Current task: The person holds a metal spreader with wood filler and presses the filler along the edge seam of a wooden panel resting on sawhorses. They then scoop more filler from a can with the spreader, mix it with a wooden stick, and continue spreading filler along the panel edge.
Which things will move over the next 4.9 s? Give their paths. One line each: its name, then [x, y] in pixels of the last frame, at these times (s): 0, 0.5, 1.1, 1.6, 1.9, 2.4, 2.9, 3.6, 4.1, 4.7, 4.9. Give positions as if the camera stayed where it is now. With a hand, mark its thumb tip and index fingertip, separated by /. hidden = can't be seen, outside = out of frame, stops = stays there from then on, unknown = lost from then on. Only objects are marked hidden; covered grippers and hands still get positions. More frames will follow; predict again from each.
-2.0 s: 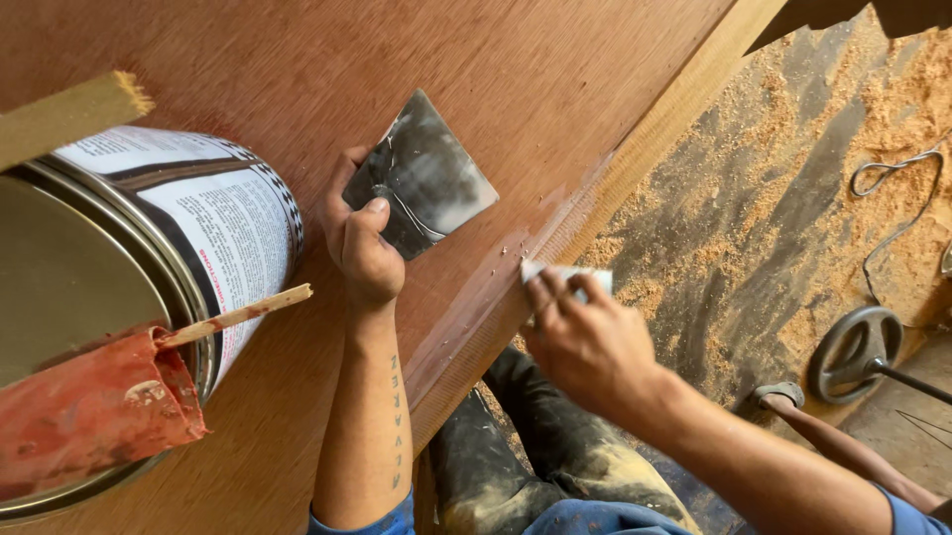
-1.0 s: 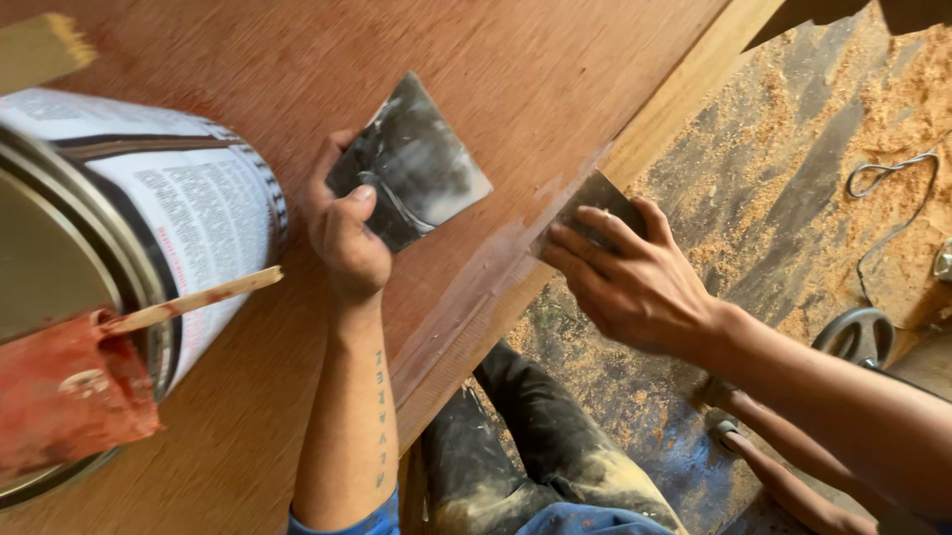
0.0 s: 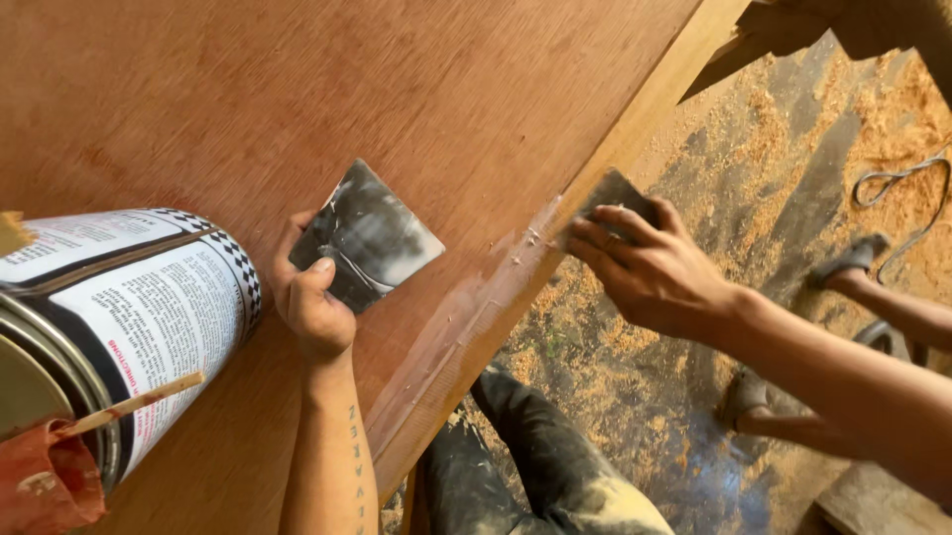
large smeared metal spreader: [366, 236] [366, 243] [352, 248] [532, 366] [703, 362] [777, 364] [711, 442] [613, 387] [673, 406] [723, 467] [788, 529]
small dark metal spreader: [608, 210] [519, 322] [505, 335] [814, 415] outside outside [782, 376] [822, 345] [731, 369] outside outside
left hand: [314, 263]/[319, 220] [316, 268]/[337, 225] [309, 271]/[318, 237] [479, 389]/[488, 320] [656, 385]/[649, 306] [743, 379]/[729, 302] [704, 424]/[701, 332] [581, 384]/[601, 328] [631, 394]/[662, 346] [673, 454]/[693, 379] [747, 507]/[759, 421]
right hand: [590, 261]/[561, 238] [489, 371]/[501, 316] [476, 384]/[480, 341] [934, 448]/[849, 370] outside outside [825, 494]/[800, 442] [881, 301]/[840, 302] [763, 327]/[733, 328] outside outside

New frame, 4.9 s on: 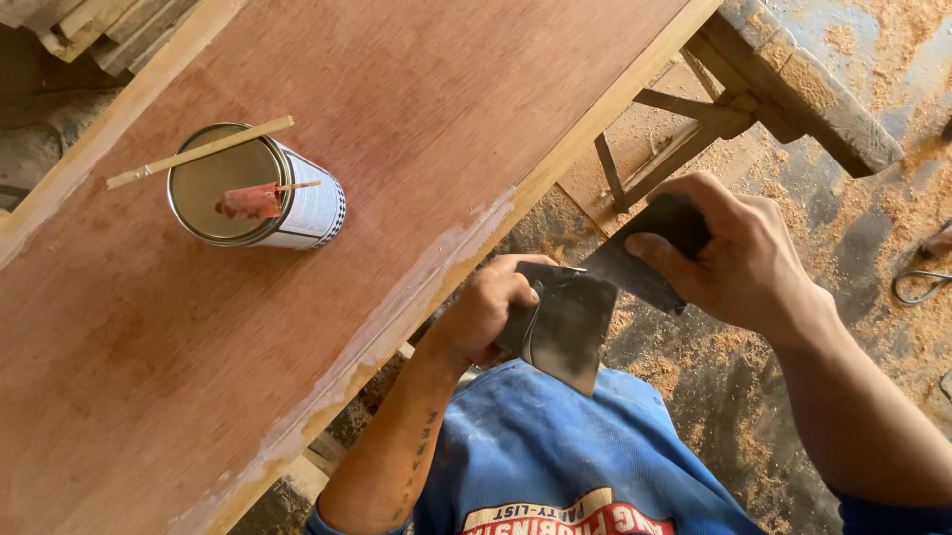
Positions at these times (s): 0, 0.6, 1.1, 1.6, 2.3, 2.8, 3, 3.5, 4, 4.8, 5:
large smeared metal spreader: [562, 322] [569, 364] [580, 327] [597, 301] [587, 265] [596, 297] [586, 266] [541, 268] [565, 252] [579, 273] [580, 274]
small dark metal spreader: [649, 254] [667, 272] [682, 284] [684, 309] [654, 311] [653, 282] [627, 305] [634, 273] [732, 248] [698, 275] [686, 294]
left hand: [528, 289]/[556, 267] [553, 313]/[588, 300] [556, 277]/[591, 267] [569, 275]/[584, 250] [565, 271]/[570, 248] [570, 278]/[576, 268] [571, 265]/[572, 258] [528, 259]/[539, 236] [526, 249]/[541, 208] [544, 265]/[549, 239] [543, 265]/[547, 236]
right hand: [633, 244]/[655, 205] [641, 275]/[640, 226] [662, 277]/[672, 233] [671, 294]/[690, 266] [649, 286]/[662, 262] [643, 264]/[664, 231] [616, 289]/[632, 262] [633, 258]/[658, 234] [764, 243]/[769, 247] [733, 273]/[727, 251] [705, 295]/[705, 279]

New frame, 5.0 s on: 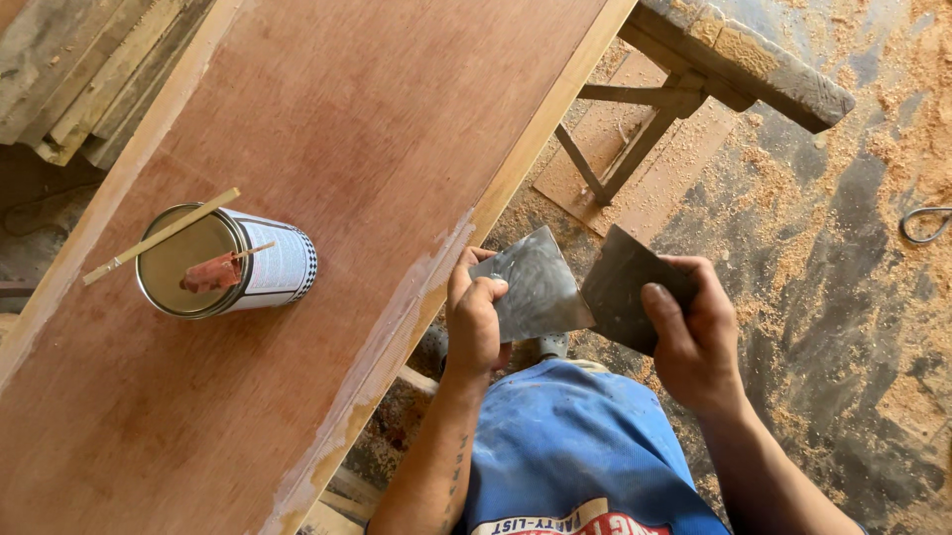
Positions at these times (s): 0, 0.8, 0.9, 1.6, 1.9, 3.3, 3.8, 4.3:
large smeared metal spreader: [533, 287] [497, 328] [500, 337] [495, 327] [491, 323] [375, 269] [398, 284] [385, 321]
small dark metal spreader: [635, 290] [653, 310] [648, 307] [585, 336] [568, 336] [540, 228] [537, 184] [494, 183]
left hand: [495, 285]/[496, 256] [458, 293]/[484, 276] [460, 302]/[488, 286] [465, 293]/[480, 288] [466, 293]/[475, 285] [352, 270]/[355, 254] [379, 296]/[371, 278] [369, 339]/[363, 323]
right hand: [652, 288]/[651, 271] [654, 289]/[656, 254] [639, 291]/[635, 244] [571, 323]/[568, 294] [556, 324]/[554, 299] [546, 219]/[543, 212] [536, 152]/[528, 168] [487, 211]/[476, 194]

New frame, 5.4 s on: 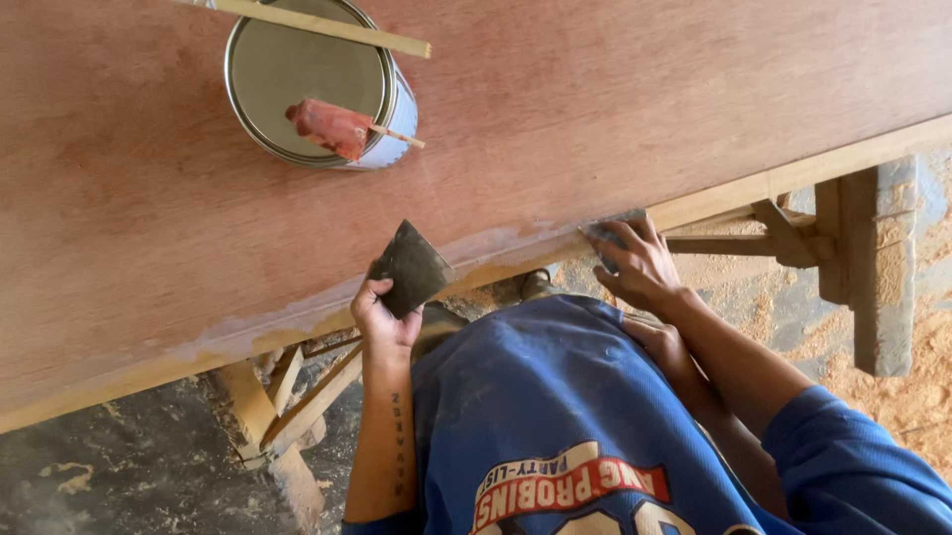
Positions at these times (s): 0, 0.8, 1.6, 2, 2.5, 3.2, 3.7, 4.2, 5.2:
large smeared metal spreader: [409, 269] [428, 246] [428, 252] [429, 263] [440, 266] [453, 266] [417, 269] [414, 283] [568, 285]
small dark metal spreader: [616, 238] [604, 238] [607, 236] [607, 244] [597, 237] [624, 237] [567, 241] [470, 315] [613, 310]
left hand: [383, 280]/[387, 249] [401, 245]/[408, 220] [395, 269]/[390, 239] [399, 281]/[395, 252] [412, 279]/[406, 250] [422, 276]/[419, 246] [387, 281]/[390, 252] [391, 276]/[396, 257] [553, 267]/[567, 249]
right hand: [596, 267]/[587, 237] [605, 271]/[588, 231] [605, 276]/[587, 233] [599, 271]/[589, 236] [581, 260]/[572, 228] [604, 259]/[590, 232] [534, 256]/[547, 229] [488, 323]/[479, 295] [632, 279]/[608, 272]

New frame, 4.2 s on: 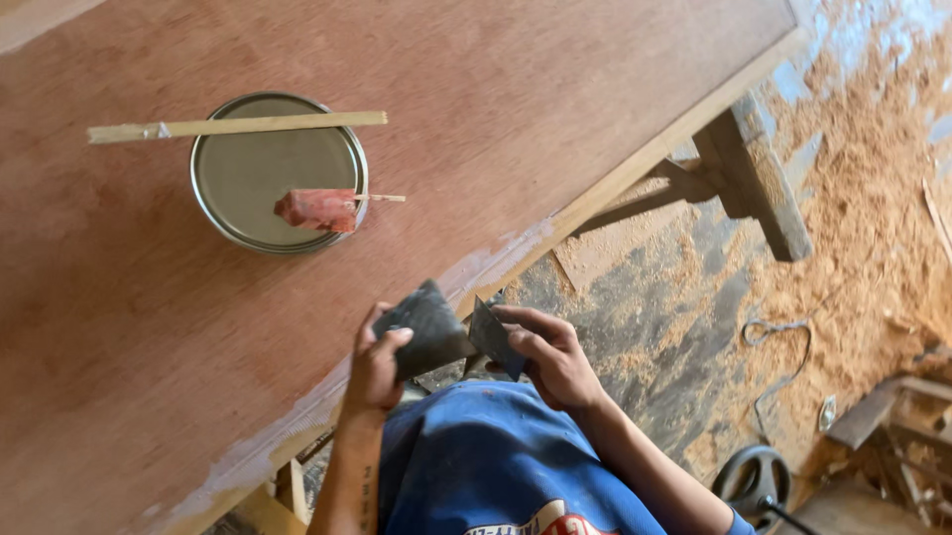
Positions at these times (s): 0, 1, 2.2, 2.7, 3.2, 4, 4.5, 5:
large smeared metal spreader: [425, 330] [570, 276] [654, 231] [588, 253] [625, 233] [572, 260] [234, 398] [114, 178]
small dark metal spreader: [495, 336] [606, 284] [692, 312] [734, 302] [838, 221] [737, 167] [548, 85] [557, 95]
left hand: [403, 332]/[399, 313] [554, 265]/[557, 246] [639, 222]/[631, 212] [578, 228]/[580, 221] [618, 221]/[610, 206] [559, 265]/[548, 248] [227, 404]/[222, 381] [79, 190]/[122, 135]
right hand: [515, 337]/[495, 315] [613, 252]/[590, 255] [693, 297]/[695, 291] [751, 285]/[751, 281] [844, 205]/[849, 180] [746, 142]/[744, 139] [516, 78]/[526, 52] [344, 108]/[341, 77]

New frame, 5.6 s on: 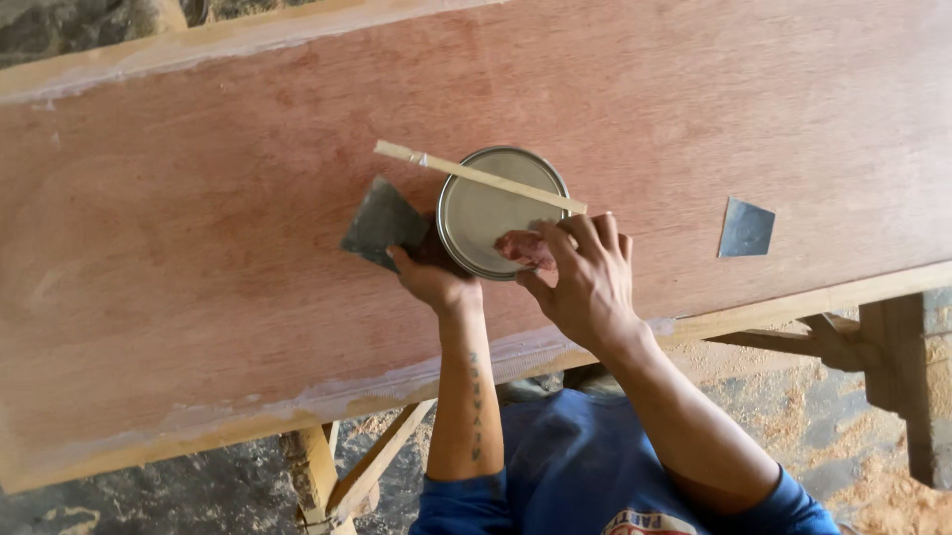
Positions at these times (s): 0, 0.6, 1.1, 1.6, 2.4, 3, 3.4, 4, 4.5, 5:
large smeared metal spreader: [385, 224] [368, 249] [371, 245] [375, 245] [383, 159] [412, 258] [419, 266] [413, 277] [407, 300] [442, 281]
red packet with small stick: [525, 248] [607, 240] [657, 235] stops
long wooden mixing stick: [480, 177] [480, 177] [479, 180] [507, 133] [785, 150] [654, 242] [579, 255] [559, 276] [574, 263] [627, 255]
round metal can lid: [503, 213] [503, 213] [500, 214] [498, 223] [702, 189] stops
left hand: [379, 244]/[406, 204] [359, 262]/[386, 253] [375, 274]/[403, 229] [380, 274]/[408, 230] [377, 172]/[426, 157] [413, 276]/[431, 252] [420, 293]/[420, 270] [402, 308]/[410, 273] [387, 330]/[388, 294] [412, 301]/[412, 267]
right hand: [519, 279]/[536, 224] [630, 231]/[662, 203] [514, 217]/[540, 158] [549, 185]/[560, 185] [769, 180]/[766, 192] [732, 252]/[722, 235] [643, 244]/[650, 252] [589, 271]/[594, 267] [634, 270]/[640, 262] [693, 269]/[703, 258]

